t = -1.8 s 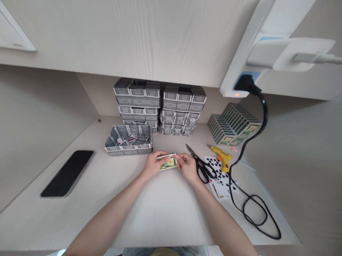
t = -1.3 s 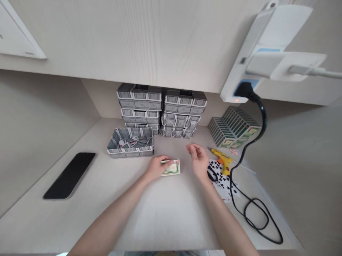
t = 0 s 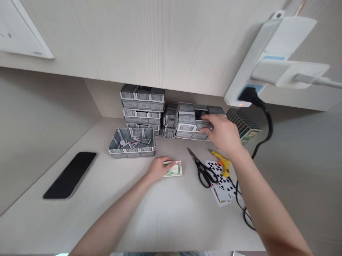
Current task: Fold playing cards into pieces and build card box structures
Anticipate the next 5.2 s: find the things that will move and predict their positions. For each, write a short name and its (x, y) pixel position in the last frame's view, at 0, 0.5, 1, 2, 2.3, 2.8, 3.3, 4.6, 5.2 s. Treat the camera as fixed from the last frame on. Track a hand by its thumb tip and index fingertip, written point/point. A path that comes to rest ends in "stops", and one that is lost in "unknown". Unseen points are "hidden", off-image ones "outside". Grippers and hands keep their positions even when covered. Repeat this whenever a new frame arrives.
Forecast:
grey box made of folded cards with top opening: (199, 121) (194, 143) (191, 146) stops
left hand: (174, 163)/(174, 163) (174, 163)/(174, 164) (175, 163)/(174, 164) (174, 162)/(173, 164) (172, 160)/(171, 162) (174, 164)/(174, 162) (174, 164)/(175, 161) (175, 166)/(173, 166) (167, 157)/(164, 168)
right hand: (202, 128)/(201, 119) (194, 157)/(191, 150) (191, 135)/(192, 143) (193, 147)/(191, 151) (178, 168)/(176, 168) (179, 168)/(177, 167) (181, 167)/(178, 167) (177, 170)/(174, 168) (173, 176)/(171, 165)

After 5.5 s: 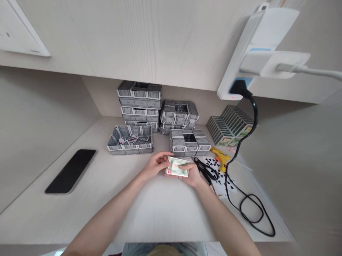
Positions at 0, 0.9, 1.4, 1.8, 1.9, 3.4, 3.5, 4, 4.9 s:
green playing card pack box: (178, 167) (181, 170) (181, 168) (178, 178) (177, 176) (180, 165) (180, 163) (182, 163) (182, 159)
left hand: (171, 163)/(172, 156) (173, 172)/(175, 161) (171, 161)/(174, 161) (173, 170)/(180, 163) (172, 167)/(179, 162) (172, 172)/(172, 149) (172, 172)/(171, 148) (174, 175)/(173, 155) (177, 175)/(176, 156)
right hand: (179, 167)/(171, 163) (184, 169)/(173, 166) (183, 169)/(173, 166) (181, 176)/(174, 172) (179, 175)/(173, 171) (182, 169)/(175, 167) (182, 168)/(175, 168) (182, 162)/(176, 166) (184, 164)/(186, 147)

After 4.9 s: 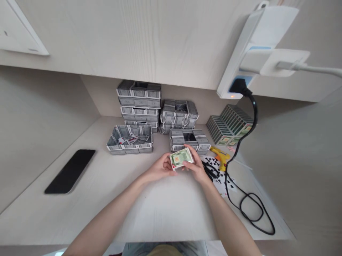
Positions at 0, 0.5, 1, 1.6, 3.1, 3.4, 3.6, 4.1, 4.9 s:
green playing card pack box: (182, 159) (182, 160) (183, 158) (190, 155) (205, 136) (204, 122) (203, 123) (192, 130) (187, 132)
left hand: (177, 174)/(175, 156) (173, 163)/(176, 158) (173, 161)/(173, 157) (172, 161)/(170, 156) (165, 154)/(167, 156) stops
right hand: (184, 163)/(186, 146) (184, 170)/(186, 152) (185, 164)/(188, 152) (195, 161)/(196, 147) (207, 144)/(219, 134) (210, 125)/(212, 128) (207, 124)/(212, 126) (194, 131)/(196, 121) (189, 132)/(186, 120)

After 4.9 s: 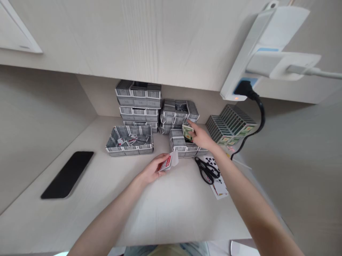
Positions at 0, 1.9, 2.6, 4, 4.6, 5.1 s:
grey box made of folded cards with top opening: (189, 144) (189, 144) (189, 143) (192, 138) (193, 106) (188, 102)
right hand: (190, 133)/(187, 121) (188, 136)/(187, 136) (193, 152)/(189, 146) (202, 153)/(201, 139) (201, 121)/(206, 104) unknown

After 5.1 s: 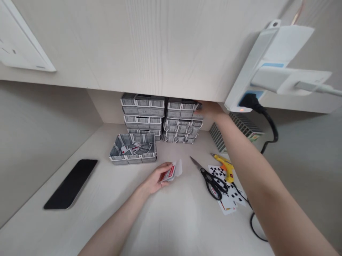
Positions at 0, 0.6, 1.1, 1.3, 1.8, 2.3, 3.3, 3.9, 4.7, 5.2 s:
deck of playing cards with red joker on top: (173, 171) (170, 166) (177, 166) (175, 166) (175, 165) (174, 163) (173, 160) stops
black scissors: (209, 179) (209, 179) (209, 179) (209, 179) (209, 179) (209, 179) (212, 172) (200, 154) stops
small bunch of loose playing cards: (228, 191) (228, 191) (228, 191) (228, 191) (228, 191) (228, 191) (228, 191) (228, 191) (222, 189) (208, 188)
left hand: (172, 167)/(173, 167) (170, 163)/(166, 159) (174, 170)/(174, 164) (174, 170)/(175, 162) (170, 168)/(173, 159) stops

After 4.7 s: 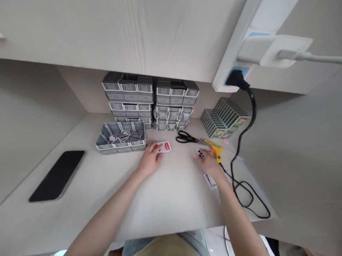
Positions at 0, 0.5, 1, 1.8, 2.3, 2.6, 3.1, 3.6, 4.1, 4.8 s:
small bunch of loose playing cards: (207, 166) (190, 163) (179, 164) (175, 173) (172, 157) (176, 176) (162, 159) (168, 157) (161, 144) (160, 151)
left hand: (162, 155)/(163, 146) (162, 155)/(164, 146) (160, 154)/(164, 146) (160, 155)/(164, 146) (160, 151)/(163, 146) (161, 152)/(164, 148) (159, 153)/(163, 148) (166, 161)/(173, 154) (162, 161)/(159, 142) (158, 158)/(158, 141)
right hand: (196, 157)/(200, 151) (187, 160)/(190, 148) (180, 166)/(182, 154) (180, 180)/(182, 163) (182, 160)/(182, 158) (184, 182)/(187, 172) (176, 160)/(170, 153) (176, 160)/(173, 156) (168, 146)/(165, 141) (162, 155)/(165, 144)

